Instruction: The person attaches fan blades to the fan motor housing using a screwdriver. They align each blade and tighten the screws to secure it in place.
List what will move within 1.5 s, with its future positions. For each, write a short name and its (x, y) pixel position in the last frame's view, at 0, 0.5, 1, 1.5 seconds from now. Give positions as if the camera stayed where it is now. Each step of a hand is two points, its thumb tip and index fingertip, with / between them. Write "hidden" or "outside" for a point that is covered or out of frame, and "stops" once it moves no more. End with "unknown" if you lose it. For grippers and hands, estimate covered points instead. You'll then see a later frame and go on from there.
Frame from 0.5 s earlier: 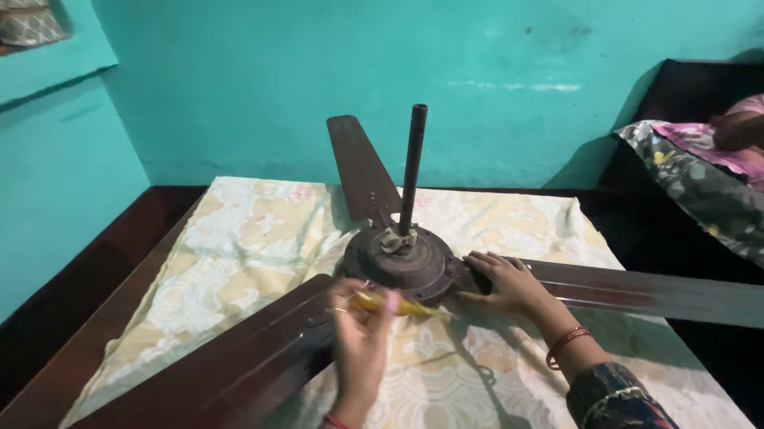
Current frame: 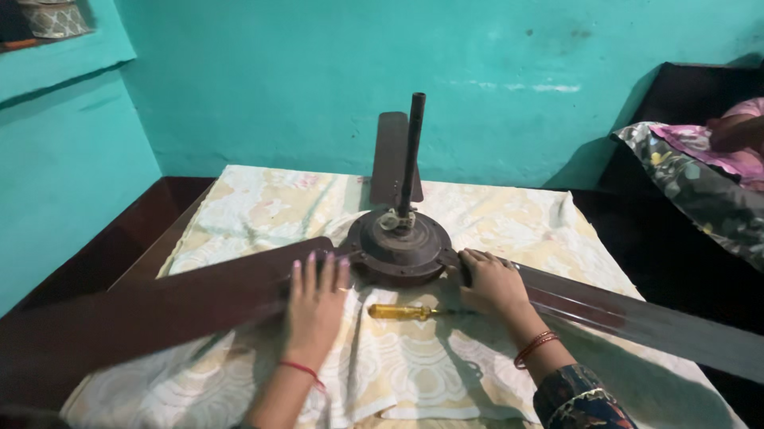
left hand: (338, 291)/(342, 260) (379, 195)/(381, 243) (389, 211)/(381, 242) (382, 213)/(375, 247)
right hand: (460, 283)/(464, 251) (459, 199)/(449, 236) (442, 208)/(452, 252) (431, 203)/(451, 250)

